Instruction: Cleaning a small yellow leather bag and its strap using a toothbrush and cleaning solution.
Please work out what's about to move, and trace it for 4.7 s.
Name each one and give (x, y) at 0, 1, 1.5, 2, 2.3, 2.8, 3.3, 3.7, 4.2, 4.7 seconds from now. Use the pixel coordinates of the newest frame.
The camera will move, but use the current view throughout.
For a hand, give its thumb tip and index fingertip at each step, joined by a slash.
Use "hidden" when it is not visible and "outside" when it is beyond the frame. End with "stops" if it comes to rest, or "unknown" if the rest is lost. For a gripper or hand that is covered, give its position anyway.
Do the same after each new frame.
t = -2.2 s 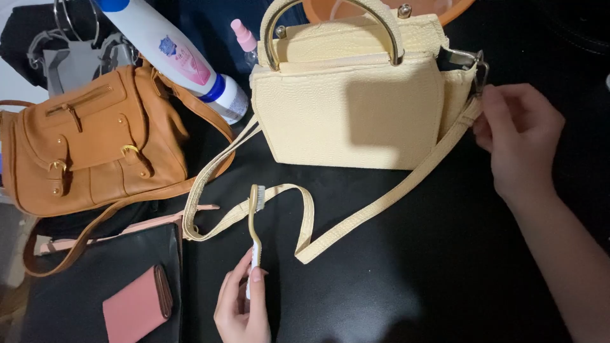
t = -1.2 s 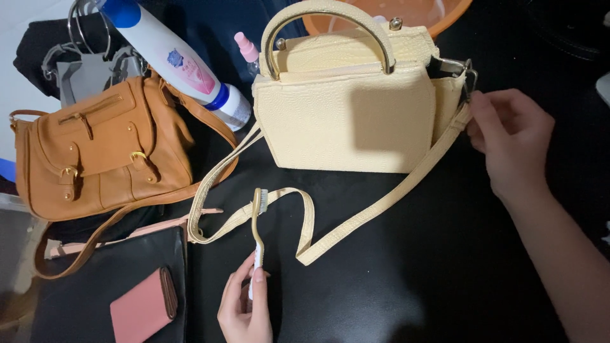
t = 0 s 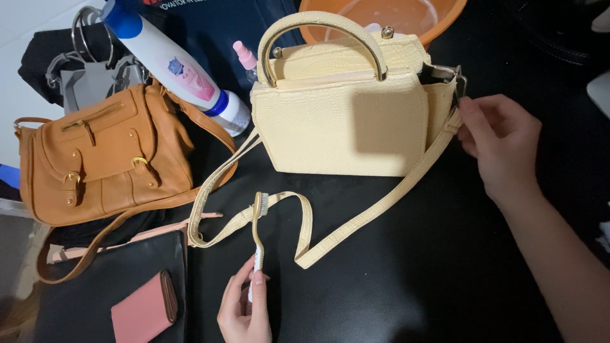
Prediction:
toothbrush with white grip: (258, 250) (259, 250) (278, 256) (285, 259) (311, 285) (281, 288) (287, 183) (338, 190) (384, 198) (224, 250)
left hand: (261, 273)/(258, 257) (262, 273)/(257, 256) (278, 278)/(275, 263) (283, 280)/(282, 269) (302, 305)/(298, 299) (268, 306)/(266, 308) (278, 216)/(274, 202) (323, 220)/(325, 202) (363, 221)/(374, 206) (227, 284)/(216, 261)
right hand: (462, 103)/(459, 110) (464, 104)/(460, 109) (463, 104)/(460, 109) (459, 104)/(457, 111) (459, 107)/(457, 114) (455, 107)/(453, 117) (453, 108)/(452, 119) (454, 109)/(451, 121) (459, 108)/(449, 122) (456, 108)/(449, 125)

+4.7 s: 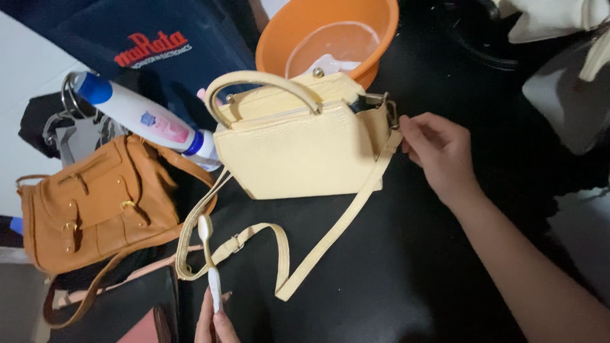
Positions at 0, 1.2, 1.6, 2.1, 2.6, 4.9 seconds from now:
toothbrush with white grip: (213, 277) (265, 314) (258, 308) (253, 285) (244, 283) hidden
left hand: (217, 309)/(207, 289) (248, 330)/(257, 331) (250, 332)/(246, 320) (248, 310)/(248, 305) (240, 309)/(236, 297) unknown

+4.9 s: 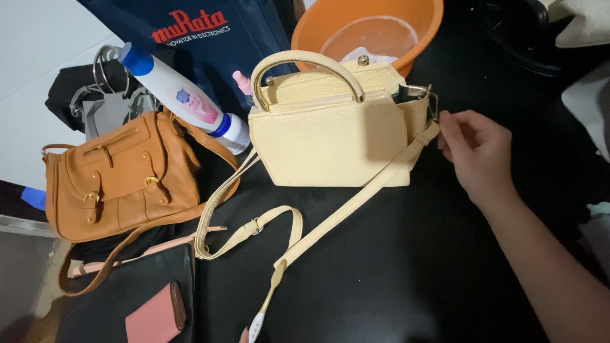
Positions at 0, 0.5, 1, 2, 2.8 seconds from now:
toothbrush with white grip: hidden hidden (265, 303) (386, 205) (366, 228)

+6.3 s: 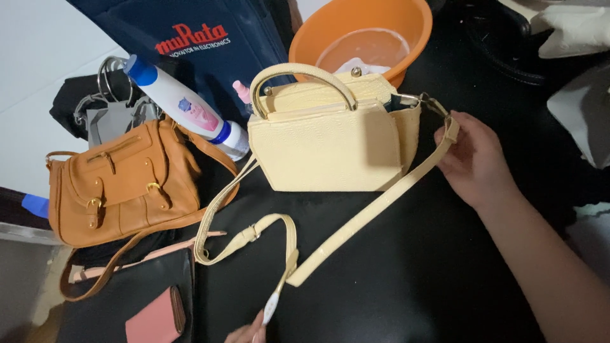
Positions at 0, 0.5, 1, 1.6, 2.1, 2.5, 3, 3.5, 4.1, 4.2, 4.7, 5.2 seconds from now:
toothbrush with white grip: (272, 305) (263, 255) (251, 238) (230, 243) (263, 241) (246, 240) (343, 188) (405, 176) (398, 218) (394, 226) (380, 236) (384, 233)
left hand: (262, 333)/(263, 313) (255, 278)/(256, 268) (244, 259)/(245, 249) (229, 266)/(225, 257) (257, 262)/(255, 249) (244, 267)/(240, 244) (326, 202)/(320, 190) (311, 203)/(309, 197) (269, 188)/(270, 189) (269, 187)/(265, 183) (278, 185)/(275, 181) (287, 189)/(287, 186)
right hand: (454, 116)/(456, 125) (456, 112)/(465, 136) (457, 111)/(466, 135) (472, 104)/(471, 123) (485, 101)/(475, 110) (492, 98)/(481, 103) (325, 209)/(340, 210) (386, 184)/(381, 185) (407, 241)/(406, 217) (404, 245)/(404, 226) (394, 255)/(392, 241) (397, 254)/(397, 243)

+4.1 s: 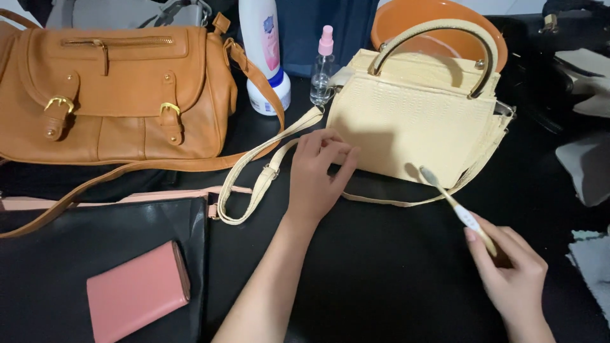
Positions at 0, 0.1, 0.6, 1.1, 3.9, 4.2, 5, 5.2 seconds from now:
toothbrush with white grip: (462, 213) (452, 220) (436, 227) (437, 225) (362, 181) (360, 172) (421, 143) (430, 138)
left hand: (355, 151)/(351, 153) (352, 150)/(351, 144) (354, 151)/(353, 146) (360, 159)/(359, 156) (364, 154)/(375, 191) (366, 159)/(379, 183) (357, 163)/(358, 162) (322, 139)/(328, 141)
right hand: (467, 235)/(472, 214) (460, 239)/(464, 222) (448, 247)/(451, 234) (449, 246)/(452, 236) unknown

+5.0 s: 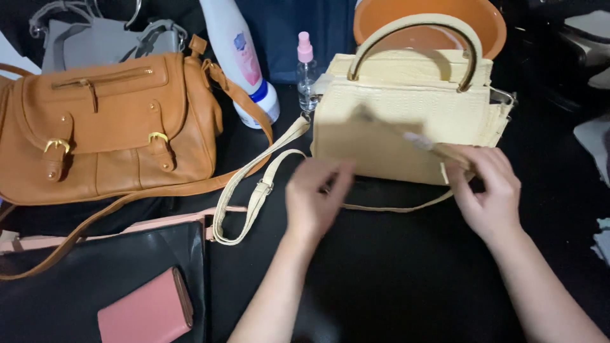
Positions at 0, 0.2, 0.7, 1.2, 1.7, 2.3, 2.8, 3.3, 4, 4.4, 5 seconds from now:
toothbrush with white grip: (417, 140) (426, 134) (407, 137) (396, 146) (404, 140) (393, 146) (391, 150) (386, 153) (407, 147) (401, 146) (395, 152)
left hand: (348, 171)/(350, 170) (309, 151)/(316, 151) (303, 144)/(320, 153) (315, 147)/(316, 141) (319, 149)/(318, 139) (314, 148)/(312, 132) stops
right hand: (455, 160)/(452, 149) (455, 160)/(456, 148) (432, 167)/(441, 153) (418, 171)/(429, 152) (427, 168)/(432, 151) (418, 175)/(424, 158) (415, 176)/(419, 163) (414, 177)/(416, 167) (426, 174)/(431, 169) (422, 177)/(428, 172) (417, 180)/(422, 174)

